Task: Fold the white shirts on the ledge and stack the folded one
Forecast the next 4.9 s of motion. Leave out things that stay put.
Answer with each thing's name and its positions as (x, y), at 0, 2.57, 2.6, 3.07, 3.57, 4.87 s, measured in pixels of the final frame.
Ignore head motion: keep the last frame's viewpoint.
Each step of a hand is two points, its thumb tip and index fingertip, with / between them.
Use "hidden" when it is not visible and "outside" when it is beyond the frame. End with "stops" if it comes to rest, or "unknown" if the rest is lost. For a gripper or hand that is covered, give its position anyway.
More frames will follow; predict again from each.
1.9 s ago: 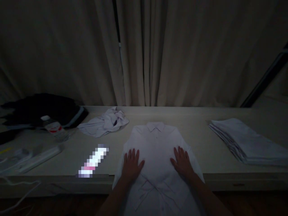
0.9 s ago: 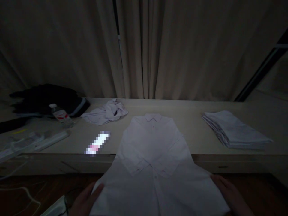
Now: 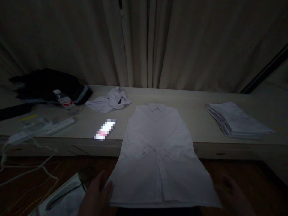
white collared button-up shirt: (159, 155) hidden hidden hidden (160, 151) (160, 144)

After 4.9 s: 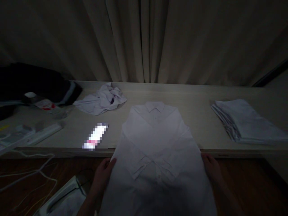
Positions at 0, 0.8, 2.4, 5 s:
white collared button-up shirt: (157, 157) (157, 164) hidden (154, 133)
left hand: (116, 158)/(115, 161) (115, 207)/(114, 211) unknown
right hand: (203, 153)/(201, 156) outside unknown

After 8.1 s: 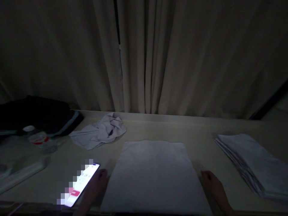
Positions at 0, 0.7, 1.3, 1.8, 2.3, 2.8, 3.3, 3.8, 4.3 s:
white collared button-up shirt: (155, 175) (155, 165) (155, 170) stops
left hand: (107, 166)/(108, 167) (124, 139)/(124, 141) (151, 149)/(149, 142) (151, 175)/(151, 162) (149, 185)/(149, 173) (136, 181)/(133, 170) (126, 183)/(123, 171) (124, 179)/(121, 167) (115, 177)/(110, 173)
right hand: (201, 172)/(201, 175) (187, 142)/(187, 144) (157, 149)/(158, 143) (156, 173)/(156, 161) (154, 186)/(154, 173) (164, 183)/(164, 170) (179, 181)/(180, 170) (191, 179)/(194, 167) (201, 184)/(202, 182)

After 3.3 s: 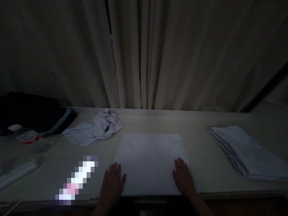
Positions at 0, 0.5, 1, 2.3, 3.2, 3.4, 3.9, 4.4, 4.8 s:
left hand: (124, 176)/(121, 165) (122, 172)/(119, 162) (113, 171)/(108, 168) (129, 153)/(127, 145) (151, 141)/(149, 134) (149, 139)/(148, 133) (139, 137)/(137, 132) (132, 139)/(128, 133) (125, 160)/(122, 150)
right hand: (175, 171)/(176, 161) (186, 168)/(189, 158) (195, 172)/(196, 170) (173, 150)/(175, 143) (153, 139)/(154, 134) (153, 139)/(154, 133) (162, 137)/(164, 131) (172, 137)/(175, 131) (178, 153)/(179, 144)

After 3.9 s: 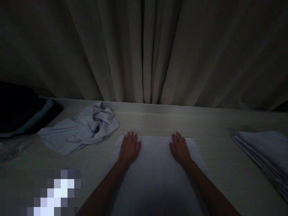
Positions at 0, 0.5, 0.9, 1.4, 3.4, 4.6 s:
white collared button-up shirt: (156, 175) (156, 175) (156, 175) (156, 175) (163, 194) (160, 177)
left hand: (140, 143)/(137, 135) (130, 146)/(125, 137) (120, 177)/(116, 162) outside/(105, 200) (105, 149)/(104, 147) (139, 180)/(135, 165)
right hand: (171, 143)/(173, 135) (185, 144)/(189, 136) (194, 169)/(195, 155) (212, 208)/(214, 188) (220, 151)/(217, 150) (201, 172)/(207, 169)

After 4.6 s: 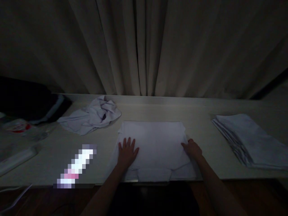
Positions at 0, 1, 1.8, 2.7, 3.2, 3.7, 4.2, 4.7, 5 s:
white collared button-up shirt: (154, 151) (150, 151) (133, 147) (133, 148) (132, 146) (140, 149) (141, 154) (141, 156) (142, 158)
left hand: (138, 148)/(135, 140) (168, 117)/(166, 121) (122, 126)/(124, 126) (119, 126)/(119, 125) (123, 128)/(122, 124) unknown
right hand: (183, 143)/(188, 143) (175, 134)/(172, 133) (111, 162)/(106, 158) (147, 120)/(146, 121) (151, 121)/(153, 126) (170, 136)/(169, 139) (174, 177)/(171, 173) (171, 177)/(170, 178) (173, 182)/(172, 183)

